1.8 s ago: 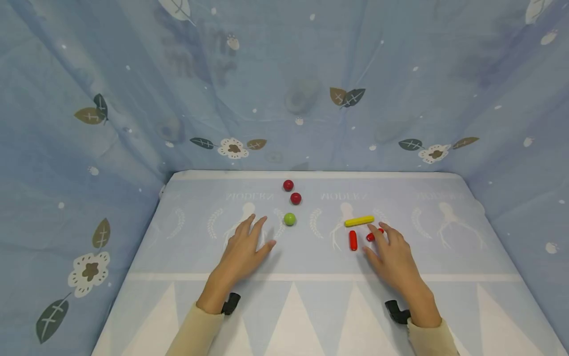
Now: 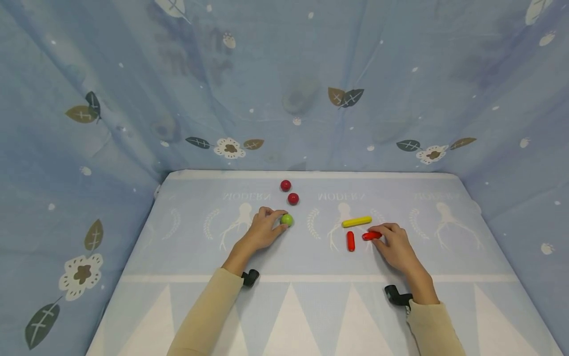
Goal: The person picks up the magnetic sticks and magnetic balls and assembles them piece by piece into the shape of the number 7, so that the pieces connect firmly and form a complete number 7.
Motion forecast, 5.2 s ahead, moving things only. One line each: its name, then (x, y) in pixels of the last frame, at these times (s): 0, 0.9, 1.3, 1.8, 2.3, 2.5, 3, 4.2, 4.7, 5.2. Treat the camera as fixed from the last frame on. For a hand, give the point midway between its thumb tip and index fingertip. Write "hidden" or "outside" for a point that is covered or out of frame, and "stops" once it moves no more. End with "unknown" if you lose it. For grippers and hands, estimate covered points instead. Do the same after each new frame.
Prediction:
green magnetic ball: (286, 220) (284, 225) (278, 234) (273, 243) stops
short red magnetic stick: (371, 235) (367, 235) (353, 238) (335, 242) (321, 246) (316, 246) (304, 245) (291, 245) stops
left hand: (284, 220) (282, 225) (276, 234) (271, 245) stops
right hand: (370, 237) (366, 238) (351, 241) (334, 245) (319, 250) (313, 251) (301, 249) (288, 248) (288, 249) (293, 232)

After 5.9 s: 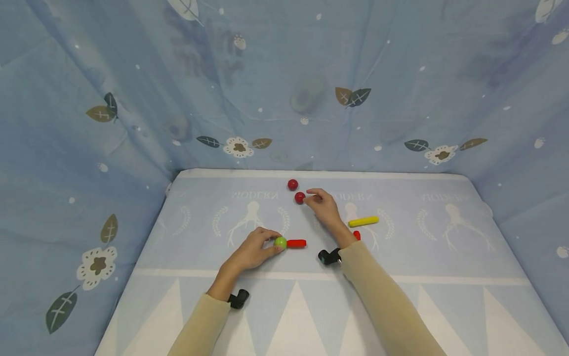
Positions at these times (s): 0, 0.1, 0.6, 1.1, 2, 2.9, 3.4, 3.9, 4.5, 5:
red magnetic ball: (300, 198) (300, 198) (300, 197) (300, 196) (308, 200) (315, 227) (315, 234) (316, 237) (315, 240) (313, 241)
right hand: (303, 196) (302, 196) (298, 196) (298, 197) (307, 200) (312, 227) (312, 234) (313, 238) (312, 242) (310, 243)

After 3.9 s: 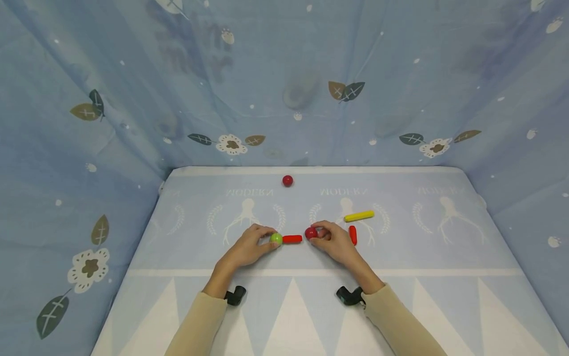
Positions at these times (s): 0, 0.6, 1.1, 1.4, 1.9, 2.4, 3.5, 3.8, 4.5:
right hand: (308, 235) (307, 239) (305, 240) (305, 240) (313, 237) (337, 237) (349, 237) (349, 238) (344, 241)

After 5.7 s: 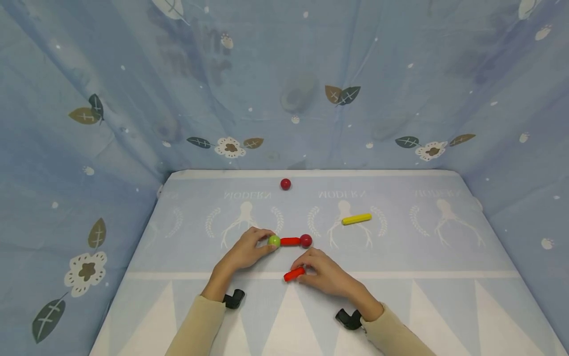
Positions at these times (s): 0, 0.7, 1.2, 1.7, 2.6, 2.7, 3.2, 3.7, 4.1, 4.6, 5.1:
short red magnetic stick: (294, 274) (291, 280) (287, 282) stops
right hand: (291, 276) (288, 283) (284, 284) (282, 286) (307, 262) (312, 259) (336, 241) (353, 219) stops

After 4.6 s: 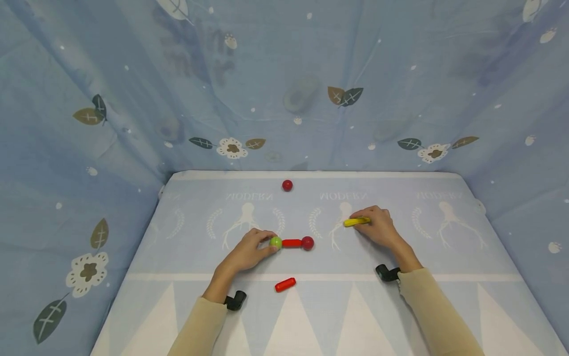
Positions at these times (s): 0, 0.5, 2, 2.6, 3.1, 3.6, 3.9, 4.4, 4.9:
long yellow magnetic stick: (357, 222) (356, 221) (342, 228) (324, 244) (310, 266) (308, 266) (307, 266) stops
right hand: (351, 222) (352, 222) (340, 222) (323, 242) (308, 262) (306, 262) (305, 262) (303, 259) (302, 258)

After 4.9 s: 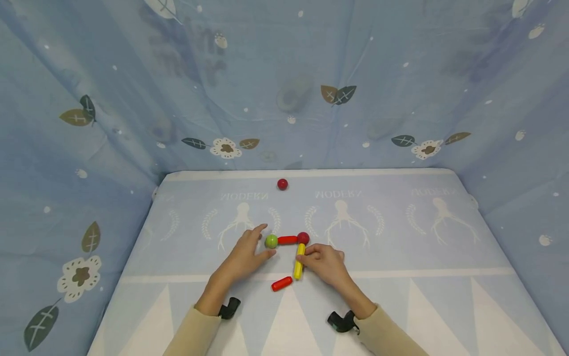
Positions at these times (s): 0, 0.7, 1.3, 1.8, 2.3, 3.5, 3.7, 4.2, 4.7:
short red magnetic stick: (282, 284) (282, 284) (283, 283) (287, 286) (293, 293) (291, 290) stops
left hand: (269, 240) (286, 282) (284, 285) (288, 290) (293, 294) (291, 293) (290, 293) (284, 290) (286, 279)

